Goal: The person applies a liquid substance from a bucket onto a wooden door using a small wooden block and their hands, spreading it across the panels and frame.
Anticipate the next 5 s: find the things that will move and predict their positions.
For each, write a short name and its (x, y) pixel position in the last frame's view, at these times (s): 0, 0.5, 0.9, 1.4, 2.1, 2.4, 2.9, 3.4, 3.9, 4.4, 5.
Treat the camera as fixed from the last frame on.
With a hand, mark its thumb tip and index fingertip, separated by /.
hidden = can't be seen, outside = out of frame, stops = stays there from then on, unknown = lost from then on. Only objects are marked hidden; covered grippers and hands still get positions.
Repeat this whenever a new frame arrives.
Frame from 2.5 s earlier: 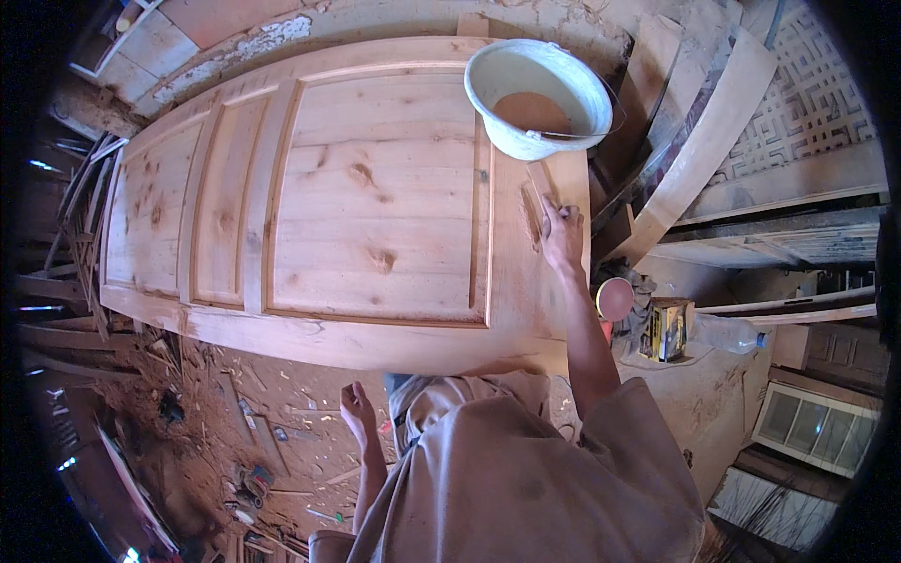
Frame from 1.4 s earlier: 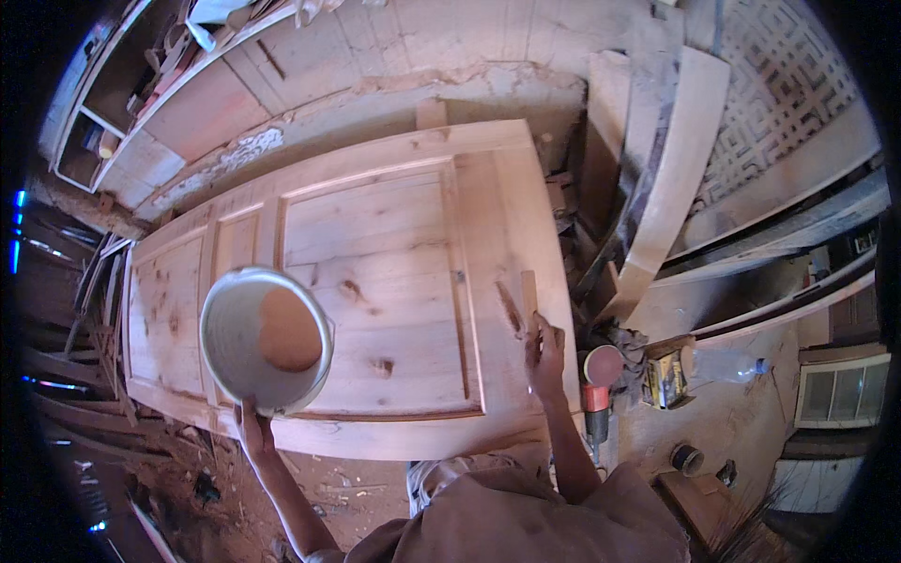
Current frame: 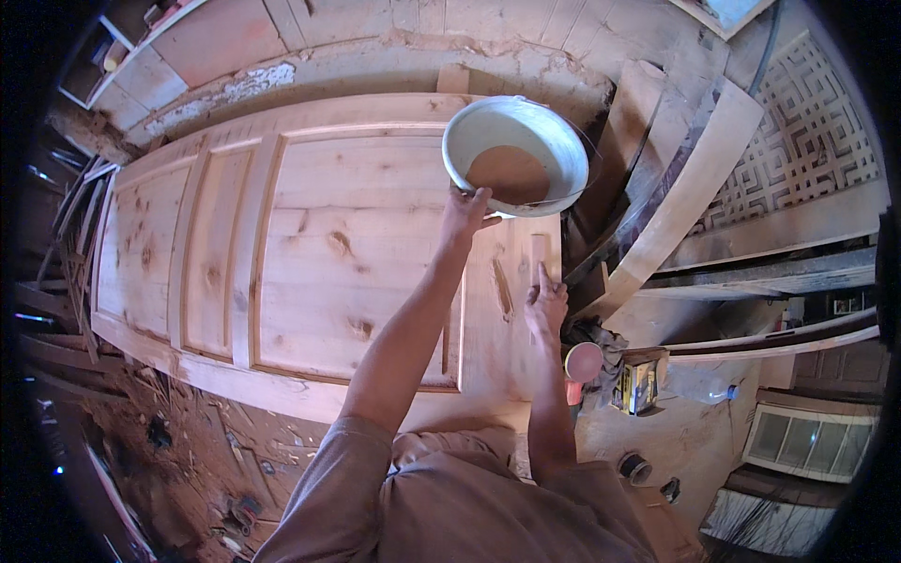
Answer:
small flat wooden block: (541, 270) (541, 261) (517, 264) (523, 295) (367, 346) (376, 336) (380, 311) (385, 340) (374, 326) (372, 346) (374, 303)
left hand: (491, 188)/(480, 186) (351, 333)/(364, 321) (336, 397)/(346, 390) (323, 432)/(331, 425) (343, 457)/(348, 455) (333, 472)/(339, 468) (312, 444)/(319, 441) (308, 452)/(315, 449) (307, 449)/(315, 446) (317, 450)/(326, 447) (310, 449)/(317, 446)
right hand: (536, 292)/(544, 264) (537, 281)/(543, 256) (518, 288)/(527, 262) (521, 295)/(541, 273) (396, 366)/(372, 346) (406, 354)/(378, 336) (404, 330)/(380, 308) (408, 362)/(384, 338) (403, 346)/(373, 326) (402, 359)/(373, 342) (402, 327)/(374, 306)

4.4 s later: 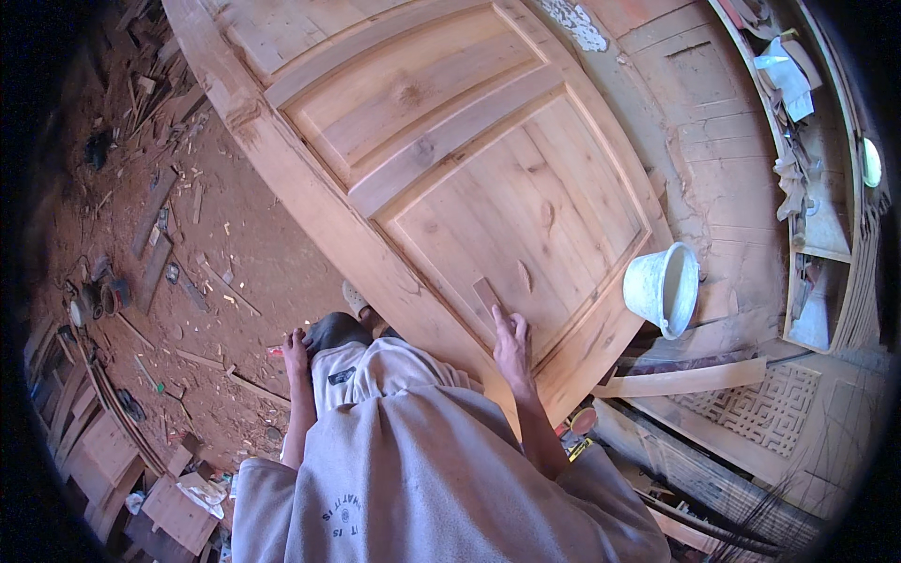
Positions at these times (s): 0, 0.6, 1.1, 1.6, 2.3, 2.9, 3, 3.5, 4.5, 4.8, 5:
small flat wooden block: (494, 305) (534, 282) (523, 278) (522, 281) (519, 265) (549, 212) (527, 217) (552, 213) (550, 211) (534, 231) (541, 221)
right hand: (507, 335)/(505, 306) (535, 315)/(537, 286) (527, 307)/(527, 282) (528, 307)/(528, 284) (521, 289)/(531, 265) (549, 243)/(551, 220) (541, 245)/(539, 221) (551, 241)/(554, 217) (555, 240)/(551, 218) (547, 256)/(544, 234) (547, 250)/(546, 227)

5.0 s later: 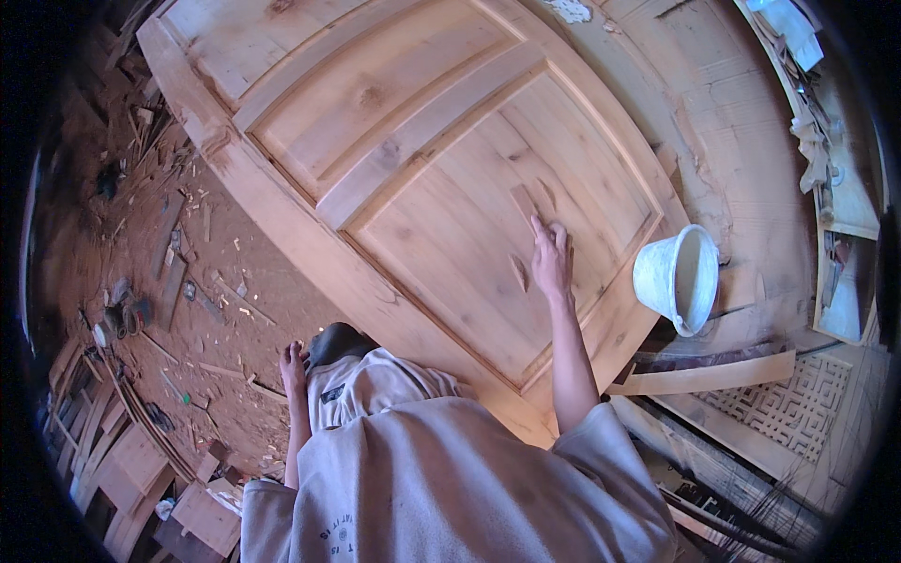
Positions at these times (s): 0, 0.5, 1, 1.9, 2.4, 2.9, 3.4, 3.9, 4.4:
small flat wooden block: (531, 213) (524, 219) (533, 208) (585, 291) (549, 326) (518, 332) (437, 319) (316, 210) (361, 122)
left hand: (292, 344)/(295, 343) (290, 346)/(293, 345) (291, 340)/(293, 340) (305, 322)/(309, 322) (303, 340)/(306, 338) (310, 426)/(313, 425) (301, 409)/(302, 409) (202, 361)/(209, 360) (180, 298)/(188, 301)
right hand: (541, 244)/(536, 219) (538, 246)/(537, 222) (545, 237)/(543, 215) (586, 284)/(589, 274) (562, 324)/(556, 314) (537, 329)/(523, 320) (453, 314)/(435, 308) (318, 203)/(326, 191) (357, 142)/(374, 124)

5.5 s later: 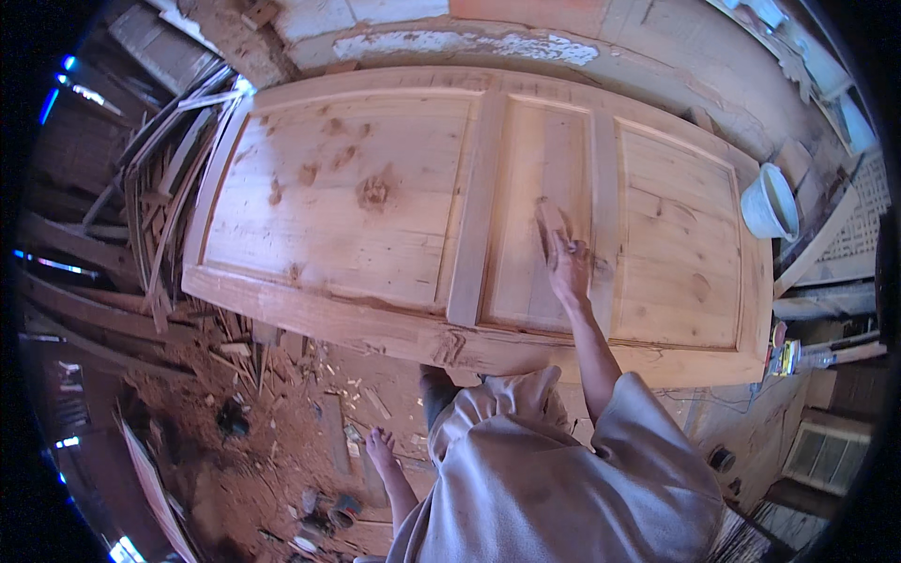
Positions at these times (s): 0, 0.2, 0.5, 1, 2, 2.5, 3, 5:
small flat wooden block: (555, 228) (566, 227) (563, 234) (579, 218) (551, 235) (565, 234) (567, 219) (548, 243)
left hand: (374, 431)/(379, 429) (390, 443)/(395, 442) (418, 442)/(419, 440) (374, 427)/(376, 425) (395, 437)/(398, 434) (384, 438)/(388, 435) (394, 436)/(398, 433) (404, 438)/(408, 435)
right hand: (557, 254)/(557, 231) (571, 253)/(571, 228) (560, 259)/(560, 235) (579, 243)/(578, 221) (552, 261)/(550, 239) (563, 256)/(561, 237) (570, 240)/(567, 222) (553, 255)/(556, 239)

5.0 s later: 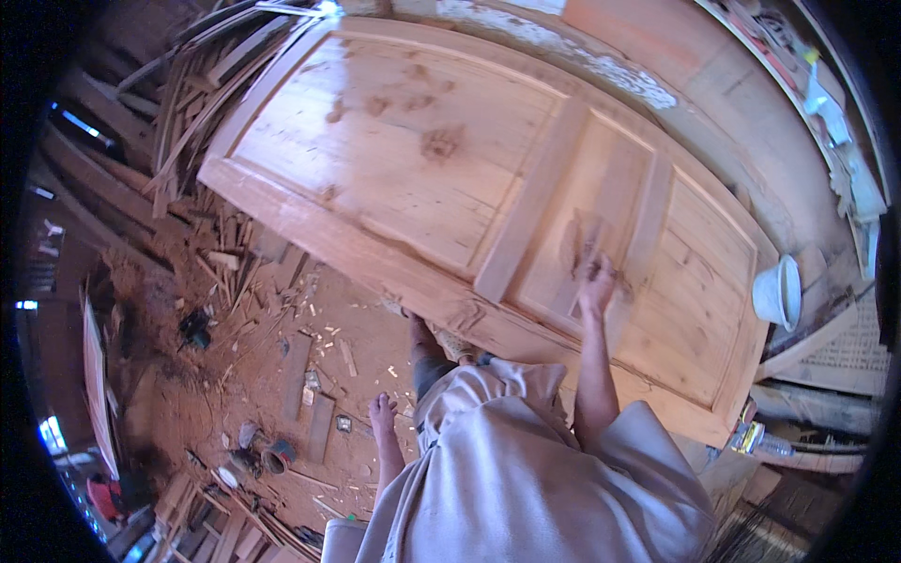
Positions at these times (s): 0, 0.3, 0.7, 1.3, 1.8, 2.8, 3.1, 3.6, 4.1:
small flat wooden block: (588, 252) (575, 274) (469, 341) (468, 323) (482, 310) (495, 301) (488, 316) (468, 334) (458, 338)
left hand: (380, 395)/(384, 394) (388, 400)/(391, 399) (378, 418)/(381, 416) (375, 416)/(380, 417) (357, 419)/(363, 417) (369, 415)/(372, 414) (374, 422)/(378, 420) stops
right hand: (590, 265)/(597, 251) (576, 284)/(586, 264) (491, 357)/(477, 341) (489, 345)/(478, 324) (494, 331)/(488, 309) (508, 327)/(502, 303) (505, 340)/(495, 316) (490, 359)/(477, 339) (480, 364)/(467, 343)

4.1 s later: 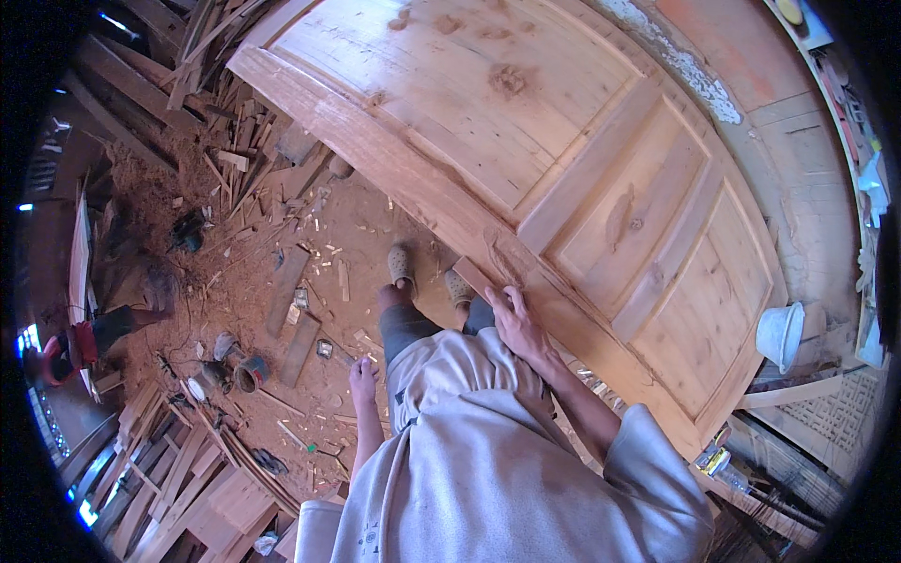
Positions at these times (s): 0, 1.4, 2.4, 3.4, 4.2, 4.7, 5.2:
small flat wooden block: (483, 284) (470, 246) (498, 268) (526, 297) (516, 268) (522, 272) (531, 288)
left hand: (364, 361)/(367, 360) (321, 283)/(325, 285) (314, 255)/(316, 257) (316, 257)/(318, 259) (316, 259)/(319, 262) (315, 245)/(318, 248) (313, 229)/(317, 231)
right hand: (499, 317)/(492, 292) (461, 282)/(472, 257) (479, 297)/(494, 279) (503, 326)/(521, 307) (491, 288)/(509, 276) (492, 287)/(513, 279) (499, 300)/(522, 293)

